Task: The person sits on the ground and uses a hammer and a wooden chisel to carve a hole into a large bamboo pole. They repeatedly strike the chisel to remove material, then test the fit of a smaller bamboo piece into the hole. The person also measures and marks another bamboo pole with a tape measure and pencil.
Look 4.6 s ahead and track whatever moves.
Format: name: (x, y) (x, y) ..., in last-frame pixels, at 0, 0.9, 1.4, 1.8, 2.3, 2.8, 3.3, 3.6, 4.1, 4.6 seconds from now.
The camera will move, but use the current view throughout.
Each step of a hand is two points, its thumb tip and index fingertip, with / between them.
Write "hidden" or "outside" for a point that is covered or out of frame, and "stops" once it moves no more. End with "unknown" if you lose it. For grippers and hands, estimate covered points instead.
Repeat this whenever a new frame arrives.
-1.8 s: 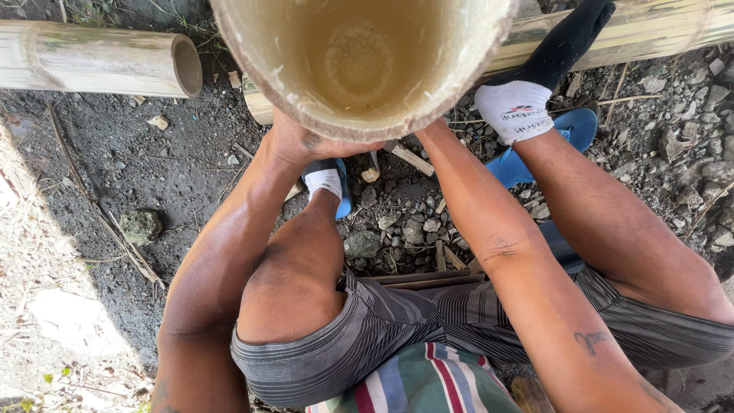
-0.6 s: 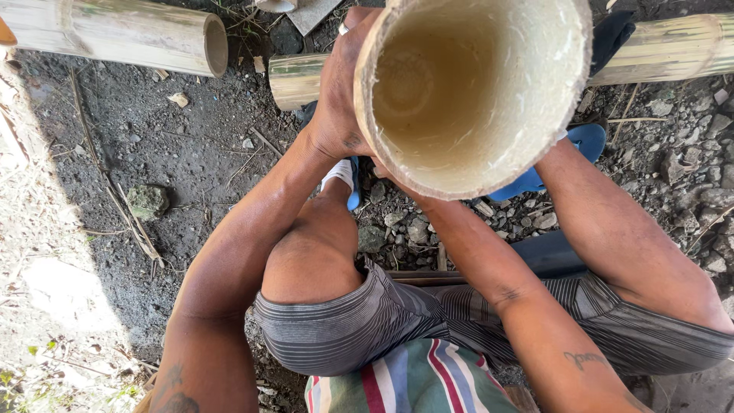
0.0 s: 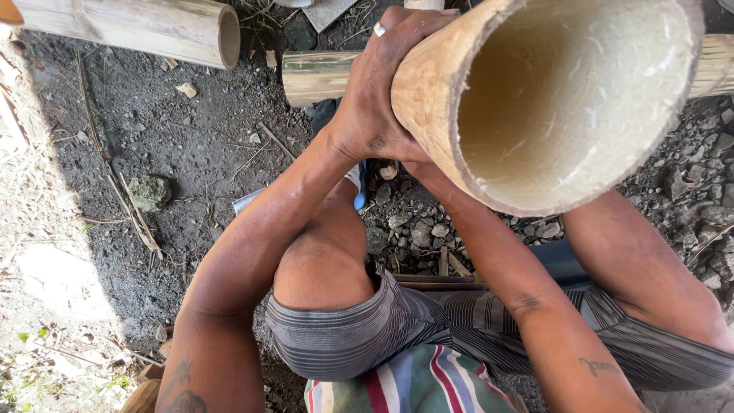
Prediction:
short wide bamboo tube: (528, 101) (520, 37) outside outside outside outside outside outside outside outside
yellow pencil: hidden hidden (335, 43) (343, 7) (399, 30) (453, 52) (441, 171) (440, 159) (456, 116) (463, 131)
long bamboo pole: (321, 78) (321, 78) (321, 78) (321, 78) (321, 78) (321, 78) (321, 78) (321, 78) (321, 78) (515, 45)
left hand: (460, 147)/(446, 17) (452, 111)/outside (468, 76)/outside (447, 71)/outside (457, 11)/outside (446, 17)/outside (380, 34)/outside outside (306, 98)/(292, 83) (296, 77)/(309, 89)
right hand: (403, 107)/(410, 96) (419, 45)/(425, 47) (333, 58)/(349, 58) (379, 1)/outside (401, 46)/(399, 37) (426, 52)/(424, 71) (445, 156)/(437, 166) (445, 142)/(437, 164) (449, 134)/(441, 156) (466, 128)/(451, 151)

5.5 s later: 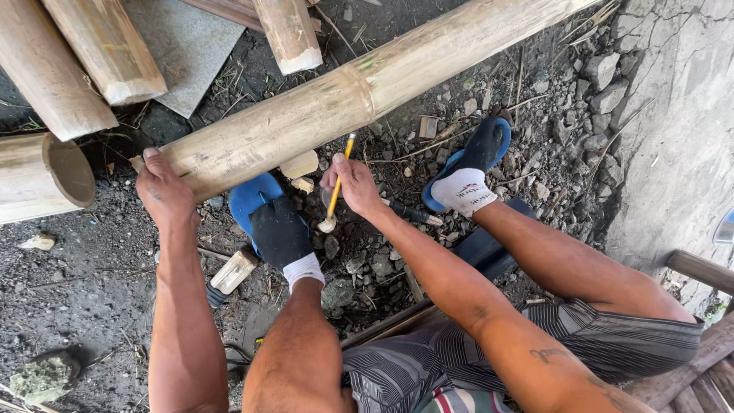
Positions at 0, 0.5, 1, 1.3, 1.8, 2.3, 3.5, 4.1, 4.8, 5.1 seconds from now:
yellow pencil: (339, 178) (335, 179) (316, 199) (333, 233) stops
long bamboo pole: (373, 84) (391, 67) (386, 80) (367, 78) (415, 62) (404, 71) (416, 101) stops
claw hammer: (401, 211) (401, 211) (401, 211) (354, 200) (361, 225) (365, 199) (368, 174) (340, 158) (295, 204) outside
wooden-handled chisel: (226, 281) (226, 281) (226, 281) (226, 281) (226, 281) (226, 281) (59, 224) (165, 145) (195, 179) (170, 154)
left hand: (147, 150)/(177, 168) (149, 138)/(178, 152) (151, 134)/(171, 142) (141, 136)/(154, 134) (163, 142)/(157, 134) (179, 136)/(160, 132) (55, 219)/outside (157, 130)/(127, 124) (218, 155)/(201, 153) (197, 143)/(181, 139)
right hand: (341, 156)/(334, 182) (335, 163)/(332, 184) (323, 203)/(334, 217) (349, 203)/(357, 196) (363, 198)/(372, 186) (370, 142)/(369, 158) (354, 129)/(349, 148) (366, 141)/(362, 157) (343, 146)/(354, 139) (209, 227)/(193, 193)

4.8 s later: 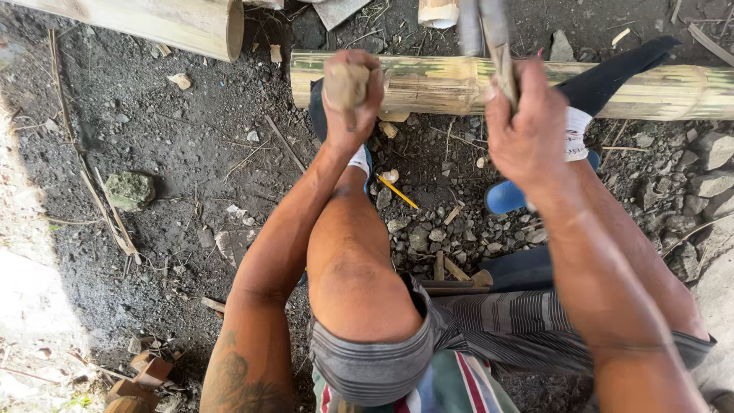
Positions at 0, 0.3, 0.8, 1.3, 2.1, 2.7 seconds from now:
claw hammer: (502, 63) (377, 50) (308, 43) (221, 44) (229, 32) outside
wooden-handled chisel: (346, 86) (338, 60) (328, 57) (330, 68) (324, 64) hidden
left hand: (378, 71)/(368, 64) (364, 57)/(357, 49) (363, 57)/(353, 44) (365, 62)/(347, 42) (371, 71)/(345, 47) (364, 58)/(352, 45)
right hand: (490, 90)/(499, 89) (404, 79)/(418, 41) (350, 75)/(365, 44) (268, 93)/(282, 38) (327, 80)/(323, 54) (280, 78)/(267, 34)

